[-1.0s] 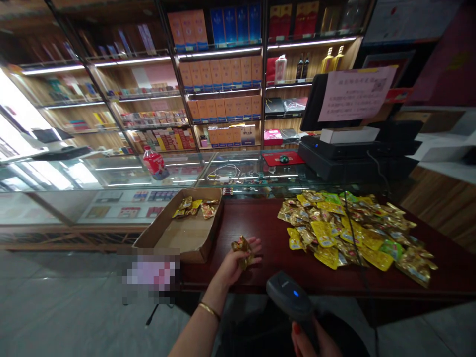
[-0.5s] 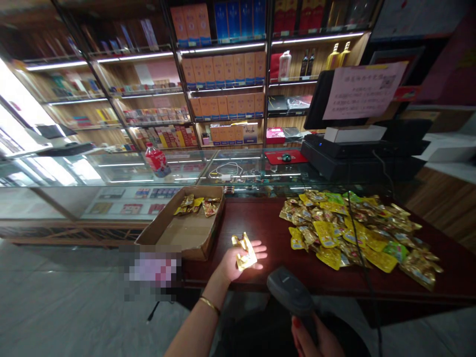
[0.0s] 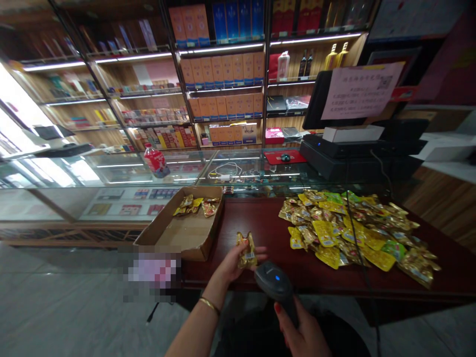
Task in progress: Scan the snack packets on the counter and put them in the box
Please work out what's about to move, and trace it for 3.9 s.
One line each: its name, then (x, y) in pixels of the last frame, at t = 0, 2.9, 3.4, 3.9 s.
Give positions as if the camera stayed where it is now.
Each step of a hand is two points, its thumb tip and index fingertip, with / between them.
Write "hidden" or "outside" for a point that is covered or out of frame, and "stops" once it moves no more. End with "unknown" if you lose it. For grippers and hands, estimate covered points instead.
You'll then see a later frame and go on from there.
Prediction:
dark gray barcode scanner: (275, 285) hidden hidden (287, 279)
gold foil snack packet: hidden (245, 239) (251, 246) (252, 248)
left hand: (247, 240)/(255, 245) (251, 242)/(255, 232) (246, 236)/(260, 234) (244, 237)/(264, 237)

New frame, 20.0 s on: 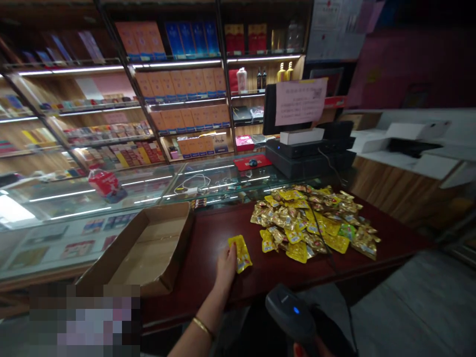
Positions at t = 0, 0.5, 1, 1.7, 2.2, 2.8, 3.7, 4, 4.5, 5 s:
dark gray barcode scanner: hidden hidden (241, 302) outside outside outside (183, 351) (185, 340) (200, 334) (192, 330)
yellow snack packet: (240, 254) (289, 192) (285, 199) hidden hidden hidden hidden hidden hidden hidden
yellow snack packet: hidden hidden hidden (266, 245) (256, 250) (257, 245) (258, 250) (259, 250) (261, 253) (250, 244)
left hand: (238, 240)/(237, 250) (283, 185)/(281, 187) (252, 327)/(260, 307) outside outside outside outside outside outside/(212, 350) (202, 347)/outside

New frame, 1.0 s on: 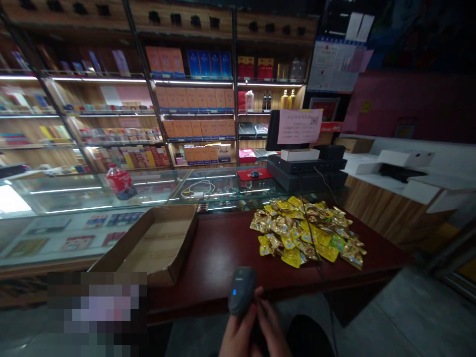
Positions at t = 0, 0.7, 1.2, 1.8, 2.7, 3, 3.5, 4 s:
dark gray barcode scanner: (241, 293) (180, 345) outside outside (192, 323) (195, 313) (206, 312) (200, 308)
yellow snack packet: hidden (264, 249) (255, 254) (256, 250) (257, 254) (257, 254) (259, 258) (250, 247)
left hand: (250, 310)/(257, 299) outside outside outside (204, 342)/(202, 352) (206, 332)/(205, 336) (215, 333)/(215, 326) (210, 319)/(209, 338)
right hand: (255, 333)/(253, 299) (262, 257)/(260, 252) (256, 261)/(256, 253) (261, 262)/(253, 251) (261, 267)/(255, 256) (261, 269)/(255, 258) (265, 265)/(261, 257) (247, 252)/(249, 247)

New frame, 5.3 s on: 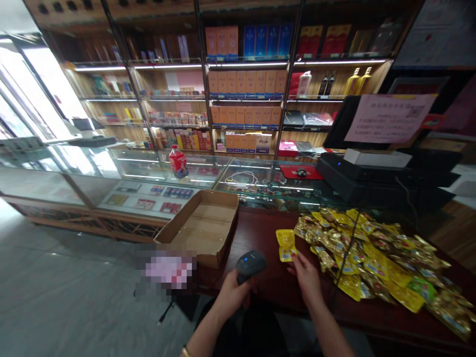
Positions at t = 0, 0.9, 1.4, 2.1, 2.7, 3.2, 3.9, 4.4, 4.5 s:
dark gray barcode scanner: (250, 267) (247, 259) (248, 260) (250, 258) (258, 282) (256, 284) (247, 261) stops
yellow snack packet: (286, 245) (217, 228) stops
gold foil snack packet: hidden hidden (309, 237) (291, 240) (290, 245) (289, 241) (265, 228) (217, 219) (217, 219)
left hand: (259, 279)/(253, 284) (256, 266)/(251, 275) (257, 268)/(251, 277) (258, 269)/(253, 283) (265, 301)/(261, 307) (263, 301)/(259, 309) (257, 268)/(251, 277) stops
right hand: (291, 253)/(290, 248) (317, 234)/(320, 225) (304, 239)/(306, 228) (288, 255)/(295, 237) (291, 248)/(289, 243) (290, 248)/(287, 244) (266, 233)/(263, 236) (278, 221)/(278, 213) (300, 226)/(304, 217)

